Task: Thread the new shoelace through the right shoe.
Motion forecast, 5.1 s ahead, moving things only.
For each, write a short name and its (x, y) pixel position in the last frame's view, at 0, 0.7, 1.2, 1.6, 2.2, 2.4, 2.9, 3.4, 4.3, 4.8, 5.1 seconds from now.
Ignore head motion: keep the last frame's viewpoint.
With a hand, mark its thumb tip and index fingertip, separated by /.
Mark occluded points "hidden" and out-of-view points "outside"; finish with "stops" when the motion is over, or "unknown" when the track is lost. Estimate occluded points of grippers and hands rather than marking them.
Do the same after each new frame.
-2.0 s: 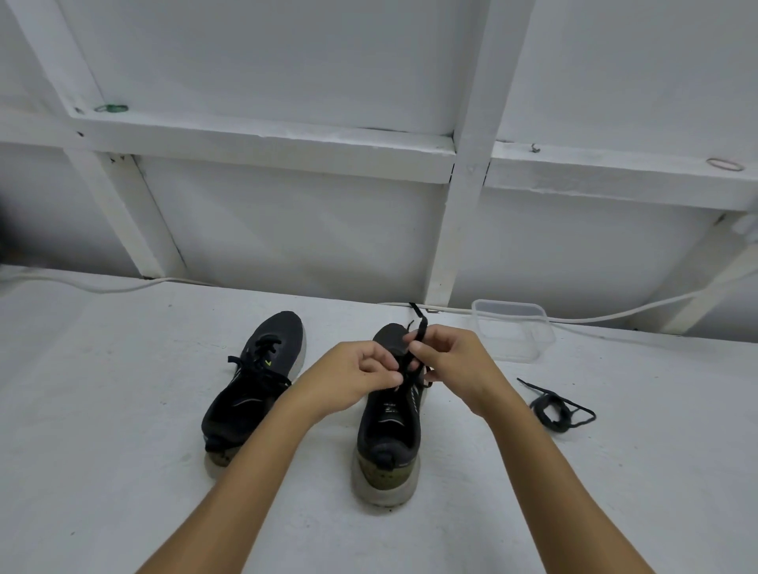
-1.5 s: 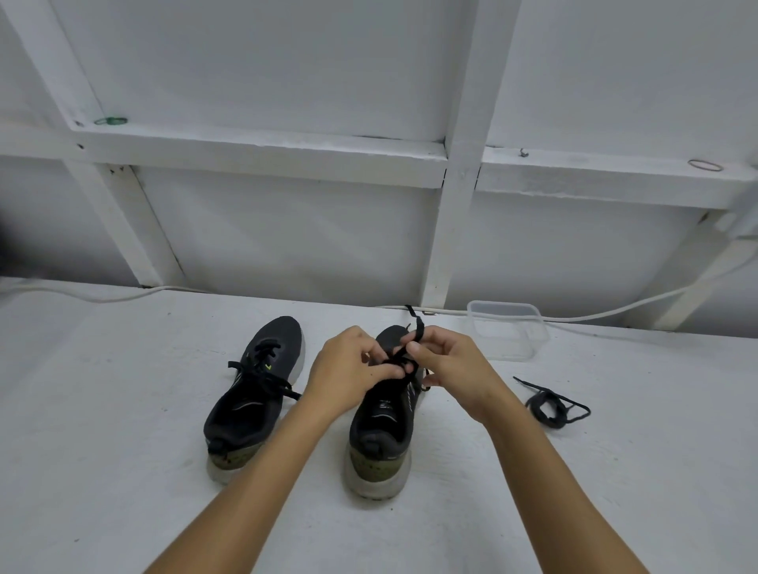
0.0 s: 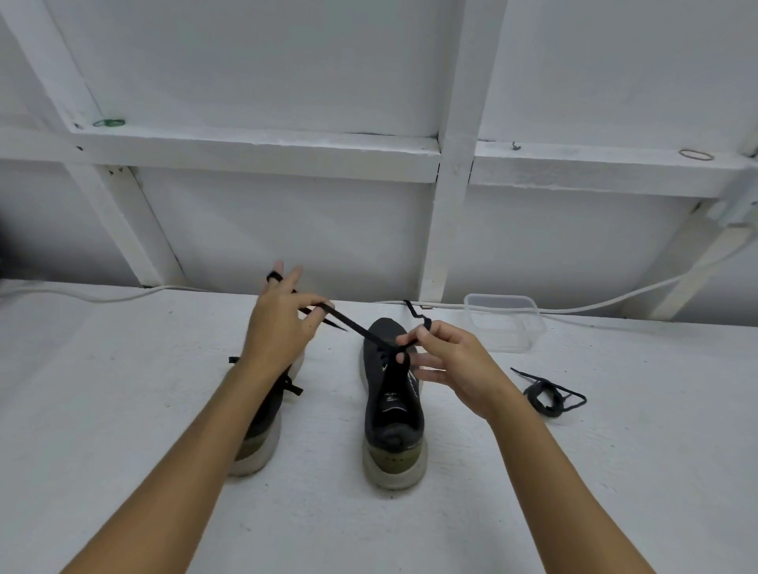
flat black shoelace: (388, 348) (392, 371) (384, 371) (386, 374) (388, 373) (387, 373) (392, 359) (394, 354) (395, 361) (390, 367) (383, 363)
left hand: (321, 307)/(329, 308) (375, 371)/(383, 361) (360, 367)/(367, 374) (362, 371)/(365, 372) (325, 366)/(340, 352) (341, 353)/(350, 340) (380, 352)/(383, 328) (385, 348)/(393, 336) (391, 368)/(394, 357) (383, 361)/(395, 352) (360, 349)/(367, 344)
right hand: (416, 330)/(406, 340) (409, 380)/(408, 374) (413, 369)/(415, 374) (428, 384)/(428, 388) (448, 363)/(432, 352) (433, 350)/(425, 334) (402, 347)/(409, 323) (397, 352)/(392, 341) (401, 353)/(390, 352) (402, 362)/(395, 359) (409, 373)/(404, 368)

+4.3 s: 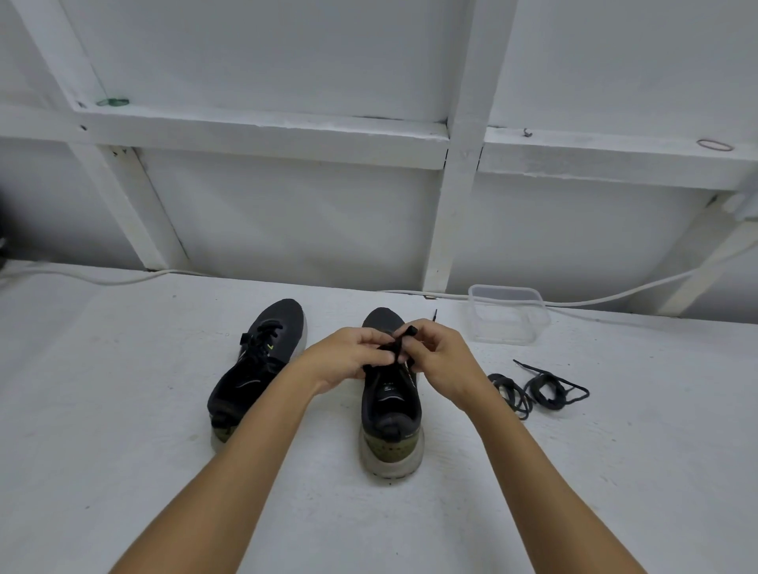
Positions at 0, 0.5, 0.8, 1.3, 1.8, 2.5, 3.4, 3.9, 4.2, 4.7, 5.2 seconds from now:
flat black shoelace: (397, 349) (392, 355) (386, 351) (390, 357) (389, 354) (389, 358) (388, 358) (389, 357) (385, 358) (389, 357) (386, 364)
left hand: (393, 356)/(397, 345) (385, 349)/(398, 340) (363, 337)/(369, 332) (344, 335)/(352, 335) (347, 340)/(349, 344) (330, 328)/(340, 334) (336, 331)/(340, 336) (342, 328)/(346, 331) (322, 318)/(327, 324) (328, 319)/(342, 322) (341, 321)/(350, 321)
right hand: (403, 341)/(392, 340) (405, 351)/(397, 347) (411, 361)/(406, 356) (415, 366)/(410, 377) (424, 354)/(426, 364) (420, 371)/(426, 382) (412, 391)/(420, 402) (409, 377)/(408, 380) (425, 385)/(434, 394) (443, 338)/(436, 346) (426, 343)/(431, 349)

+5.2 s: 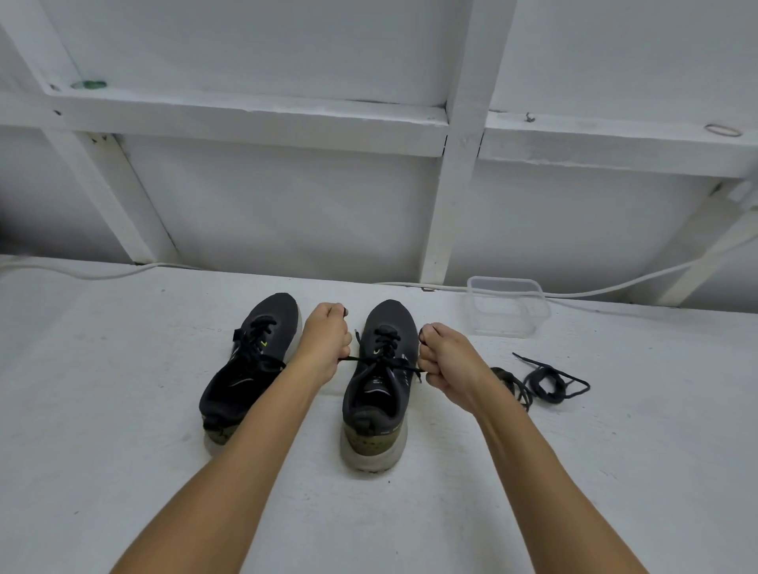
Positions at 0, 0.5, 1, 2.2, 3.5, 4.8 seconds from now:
flat black shoelace: (384, 360) (383, 338) (383, 329) (394, 334) (385, 353) (387, 356)
left hand: (337, 316)/(346, 316) (375, 278)/(384, 285) (400, 283)/(403, 291) (383, 342)/(391, 340) (347, 330)/(353, 329) (267, 395)/(204, 352)
right hand: (424, 338)/(430, 345) (398, 316)/(383, 302) (384, 326)/(376, 323) (392, 330)/(384, 330) (406, 362)/(403, 353) (353, 422)/(382, 366)

